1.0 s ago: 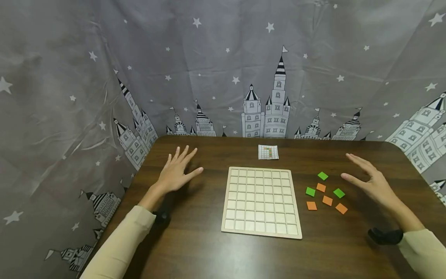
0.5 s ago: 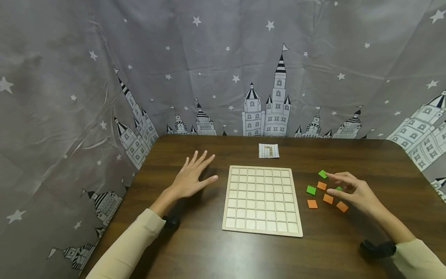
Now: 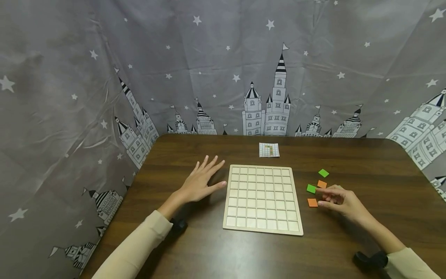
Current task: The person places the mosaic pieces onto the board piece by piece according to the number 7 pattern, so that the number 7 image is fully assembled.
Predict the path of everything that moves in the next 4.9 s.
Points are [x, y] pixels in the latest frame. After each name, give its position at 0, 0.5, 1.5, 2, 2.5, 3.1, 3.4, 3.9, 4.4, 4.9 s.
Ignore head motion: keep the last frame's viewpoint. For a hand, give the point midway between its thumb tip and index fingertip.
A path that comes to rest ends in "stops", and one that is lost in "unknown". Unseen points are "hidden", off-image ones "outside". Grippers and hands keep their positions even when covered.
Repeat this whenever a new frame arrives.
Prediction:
orange square tile: [312, 202] [312, 202] [313, 203] [306, 189] [287, 178] [268, 173] [259, 174] [253, 176] stops
right hand: [310, 197] [307, 201] [305, 203] [298, 190] [280, 179] [260, 173] [253, 174] [246, 177] stops

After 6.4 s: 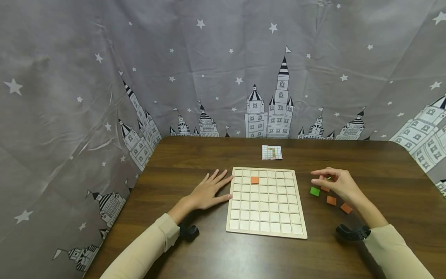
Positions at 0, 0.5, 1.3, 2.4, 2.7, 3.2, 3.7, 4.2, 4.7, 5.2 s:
green square tile: [314, 191] [314, 191] [314, 191] [316, 188] [313, 183] [299, 177] [280, 175] [268, 177] [264, 180] [264, 181]
right hand: [303, 177] [313, 186] [309, 191] [311, 189] [307, 184] [293, 179] [274, 176] [262, 178] [258, 180] [257, 180]

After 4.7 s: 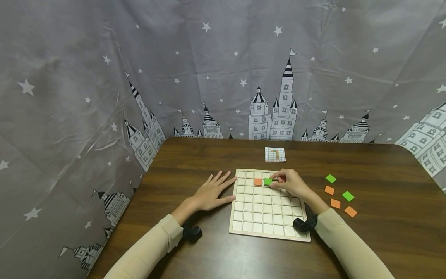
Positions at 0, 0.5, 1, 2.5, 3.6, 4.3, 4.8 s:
right hand: [262, 182] [261, 182] [260, 182] [307, 177] [323, 189] stops

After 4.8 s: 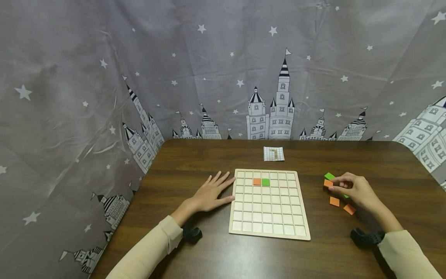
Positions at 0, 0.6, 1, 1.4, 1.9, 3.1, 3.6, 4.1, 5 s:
orange square tile: [328, 184] [317, 177] [303, 175] [289, 176] [279, 179] [275, 182] stops
right hand: [322, 186] [308, 179] [295, 177] [282, 177] [271, 180] [267, 183] [267, 183] [272, 179] [310, 182]

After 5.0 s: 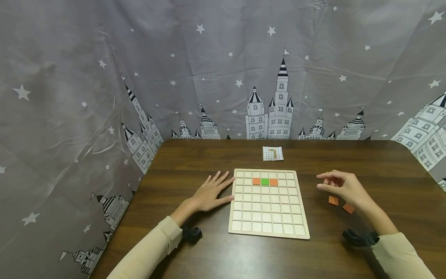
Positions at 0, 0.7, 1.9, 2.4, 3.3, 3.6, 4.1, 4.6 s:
green square tile: [345, 192] [345, 192] [345, 192] [344, 193] [335, 182] [326, 179] [309, 179] [295, 181]
right hand: [308, 182] [336, 187] [338, 191] [338, 193] [329, 183] [321, 182] [303, 181] [289, 182]

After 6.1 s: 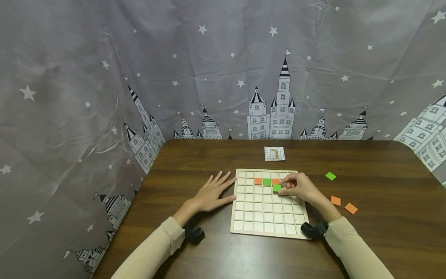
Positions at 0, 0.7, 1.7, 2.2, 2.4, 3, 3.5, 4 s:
right hand: [270, 189] [270, 190] [277, 182] [296, 182] [305, 183] [325, 192] [328, 198] [329, 200]

